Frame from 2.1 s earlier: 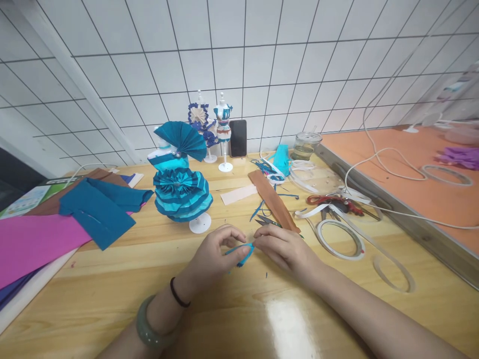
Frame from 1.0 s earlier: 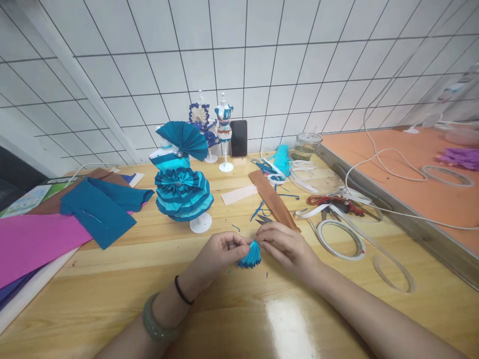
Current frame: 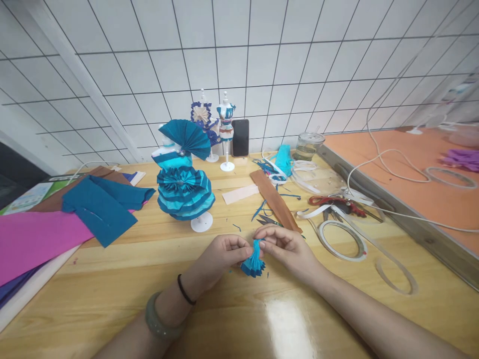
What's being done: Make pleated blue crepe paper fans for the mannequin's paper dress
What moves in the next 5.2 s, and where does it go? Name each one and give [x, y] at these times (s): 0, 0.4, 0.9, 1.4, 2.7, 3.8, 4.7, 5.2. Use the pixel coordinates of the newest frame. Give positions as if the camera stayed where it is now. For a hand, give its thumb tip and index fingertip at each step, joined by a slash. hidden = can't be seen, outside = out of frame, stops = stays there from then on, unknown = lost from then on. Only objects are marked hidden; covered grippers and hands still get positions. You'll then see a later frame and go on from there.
small pleated blue crepe paper fan: [254, 257] [255, 257] [254, 257] [251, 248] [239, 237] [236, 234] [240, 236] [245, 238]
left hand: [254, 249]/[254, 259] [256, 251]/[252, 250] [258, 253]/[262, 256] [254, 244]/[251, 245] [245, 232]/[239, 236] [237, 231]/[234, 234] [247, 236]/[242, 236] [251, 240]/[249, 240]
right hand: [260, 243]/[259, 242] [260, 244]/[258, 241] [260, 244]/[255, 235] [257, 246]/[254, 225] [243, 264]/[249, 252] [258, 253]/[243, 248] [250, 245]/[255, 242] [252, 247]/[249, 247]

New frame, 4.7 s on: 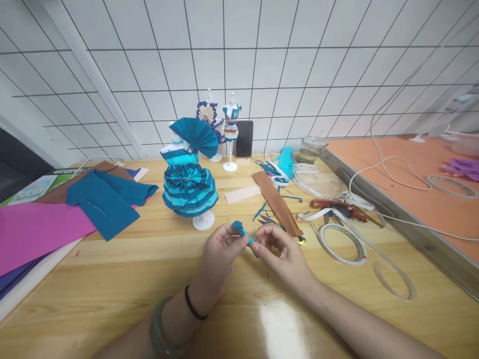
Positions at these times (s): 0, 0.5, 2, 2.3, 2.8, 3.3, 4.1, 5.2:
small pleated blue crepe paper fan: [242, 234] [247, 237] [248, 253] [250, 254] [252, 251] [253, 250] [252, 251] [257, 237]
left hand: [250, 235]/[245, 235] [254, 239]/[252, 238] [249, 237]/[245, 226] [248, 237]/[245, 227] [249, 257]/[253, 252] [243, 252]/[249, 255] [240, 253]/[246, 256] [255, 250]/[251, 234]
right hand: [252, 244]/[257, 241] [254, 246]/[251, 246] [258, 251]/[256, 254] [259, 251]/[257, 254] [259, 255]/[257, 255] [263, 254]/[262, 256] [255, 255]/[252, 253] [262, 241]/[260, 239]

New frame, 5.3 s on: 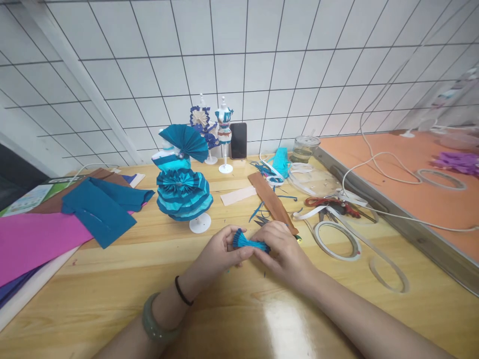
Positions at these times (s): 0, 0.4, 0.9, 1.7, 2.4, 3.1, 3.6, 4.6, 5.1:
small pleated blue crepe paper fan: [249, 242] [248, 248] [248, 248] [250, 252] [247, 246] [247, 242] [246, 240] [251, 245] [250, 240]
left hand: [253, 249]/[247, 236] [249, 249]/[244, 247] [248, 246]/[242, 248] [242, 255]/[252, 254] [234, 248]/[244, 247] [238, 246]/[245, 247] [238, 247]/[244, 248] [245, 247]/[242, 229] [249, 247]/[240, 226]
right hand: [253, 248]/[252, 245] [248, 257]/[247, 251] [253, 257]/[245, 249] [255, 255]/[250, 253] [259, 240]/[253, 230] [255, 240]/[253, 224] [256, 244]/[253, 229] [261, 251]/[258, 248] [260, 246]/[256, 243]

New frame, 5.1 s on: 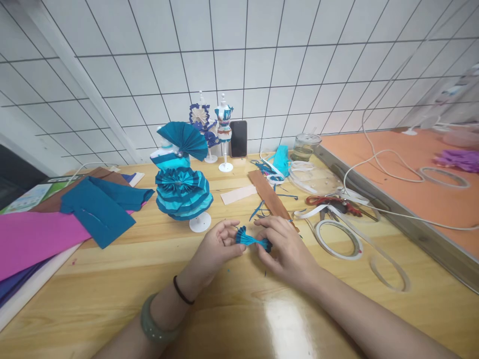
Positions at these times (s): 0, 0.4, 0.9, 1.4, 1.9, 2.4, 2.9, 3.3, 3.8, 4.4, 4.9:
small pleated blue crepe paper fan: [251, 239] [250, 241] [244, 249] [242, 251] [241, 253] [252, 229] stops
left hand: [249, 247]/[240, 225] [244, 236]/[242, 228] [240, 234]/[236, 240] [240, 233]/[237, 238] [241, 233]/[238, 238] [244, 237]/[238, 224] [247, 240]/[240, 241] [239, 239]/[240, 239] [239, 238]/[243, 241] [237, 240]/[240, 246] [238, 243]/[242, 250]
right hand: [260, 245]/[257, 242] [260, 245]/[255, 242] [258, 252]/[249, 249] [256, 255]/[249, 253] [256, 257]/[248, 256] [264, 236]/[260, 235] stops

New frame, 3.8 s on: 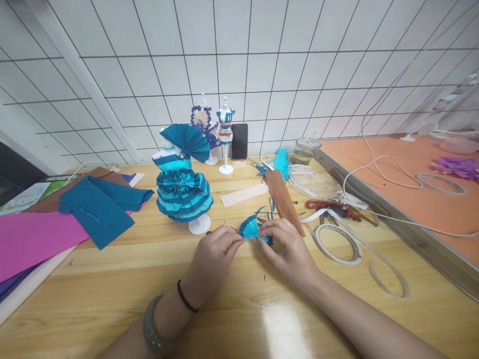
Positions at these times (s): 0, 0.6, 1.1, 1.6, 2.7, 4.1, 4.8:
small pleated blue crepe paper fan: [252, 230] [251, 232] [252, 230] [254, 222] [236, 231] [222, 243] [235, 243]
left hand: [239, 241]/[243, 244] [237, 243]/[240, 249] [238, 246]/[242, 253] [237, 245]/[241, 253] [240, 240]/[246, 233] [225, 248]/[232, 239] [238, 249]/[237, 248]
right hand: [263, 239]/[260, 239] [262, 239]/[259, 239] [264, 238]/[261, 239] [265, 231]/[262, 233] [244, 237]/[239, 239] [235, 249]/[231, 253] [244, 244]/[242, 253]

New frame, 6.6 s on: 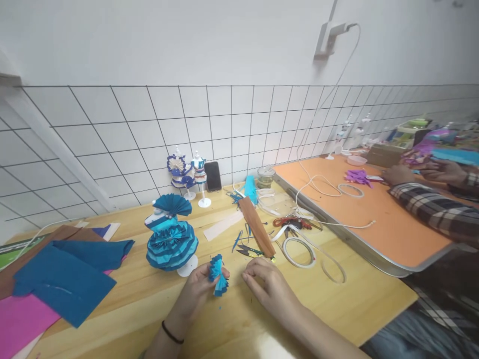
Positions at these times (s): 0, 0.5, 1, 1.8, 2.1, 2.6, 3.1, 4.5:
small pleated blue crepe paper fan: [219, 275] [221, 276] [213, 274] [249, 301] [244, 294] [249, 303] [248, 309] [245, 307]
long white tape strip: [320, 250] [320, 250] [282, 237] [343, 303] [331, 330] [300, 323] [300, 326] [302, 338]
brown crepe paper strip: [256, 227] [256, 227] [256, 227] [256, 227] [256, 227] [256, 249] [245, 228] [246, 229]
left hand: [221, 275]/[226, 274] [223, 276]/[229, 276] [215, 274]/[222, 278] [252, 306]/[263, 295] [248, 294]/[254, 292] [254, 308]/[258, 302] [253, 314]/[253, 312] [251, 314]/[253, 311]
right hand: [246, 274]/[246, 285] [298, 250]/[299, 259] [281, 240]/[280, 245] [270, 305]/[264, 313] [264, 311]/[263, 329] [260, 274]/[261, 267] [248, 238]/[253, 246] [248, 263]/[256, 268]

